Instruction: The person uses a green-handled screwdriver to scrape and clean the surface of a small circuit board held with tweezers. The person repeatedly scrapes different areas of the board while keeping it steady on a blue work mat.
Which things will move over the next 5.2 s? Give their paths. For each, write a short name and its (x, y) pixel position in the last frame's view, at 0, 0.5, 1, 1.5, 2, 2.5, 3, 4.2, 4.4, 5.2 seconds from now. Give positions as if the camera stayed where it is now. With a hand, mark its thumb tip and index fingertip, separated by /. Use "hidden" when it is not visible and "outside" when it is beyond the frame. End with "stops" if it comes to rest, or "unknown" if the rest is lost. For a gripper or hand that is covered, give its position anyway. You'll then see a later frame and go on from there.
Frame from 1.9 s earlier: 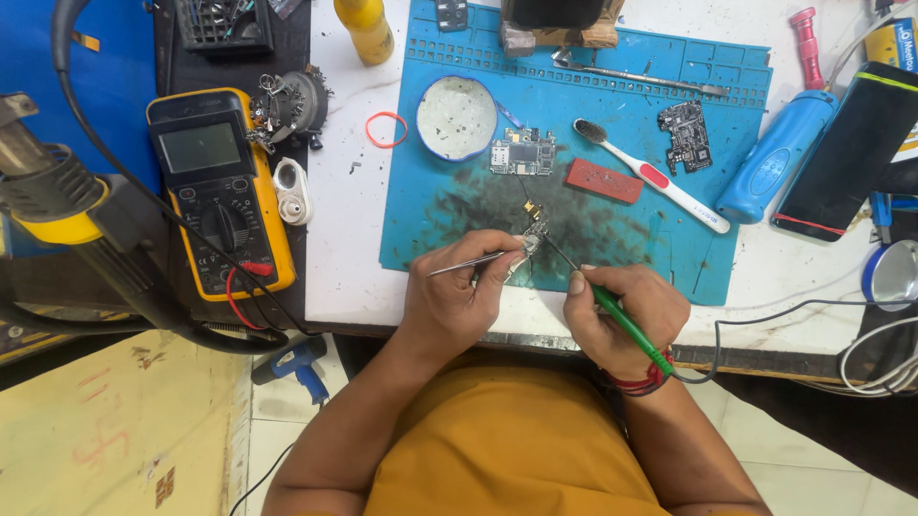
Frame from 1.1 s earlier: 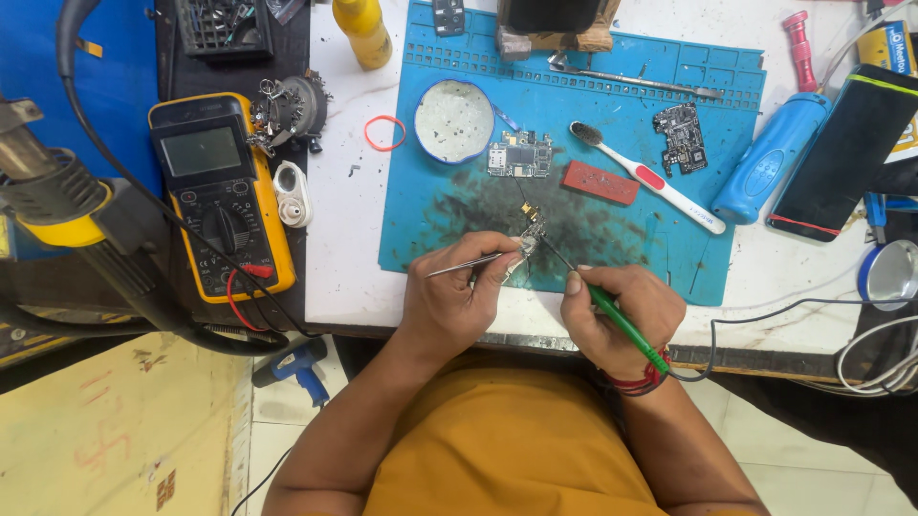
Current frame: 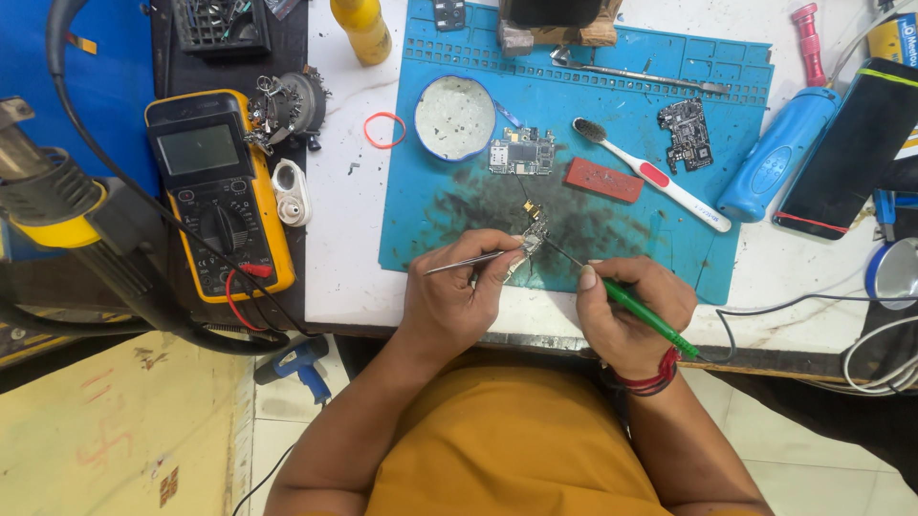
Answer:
green-handled soldering tool: (628, 301) (631, 301) (633, 302) (543, 282) (559, 277) (645, 309) (633, 312) stops
metal tweezers: (470, 262) (471, 262) (470, 262) (419, 265) (414, 272) (472, 261) stops
narrow circuit board with gold connector: (528, 241) (527, 242) (528, 243) (500, 268) (501, 257) (519, 233) stops
left hand: (518, 251)/(511, 243) (517, 253)/(510, 243) (518, 254)/(511, 245) (458, 259)/(445, 246) (456, 261)/(442, 250) (520, 256)/(513, 245) stops
right hand: (590, 268)/(599, 268) (591, 268)/(600, 270) (596, 267)/(605, 267) (529, 265)/(518, 242) (537, 267)/(534, 240) (617, 285)/(628, 272) (602, 288)/(616, 288) stops

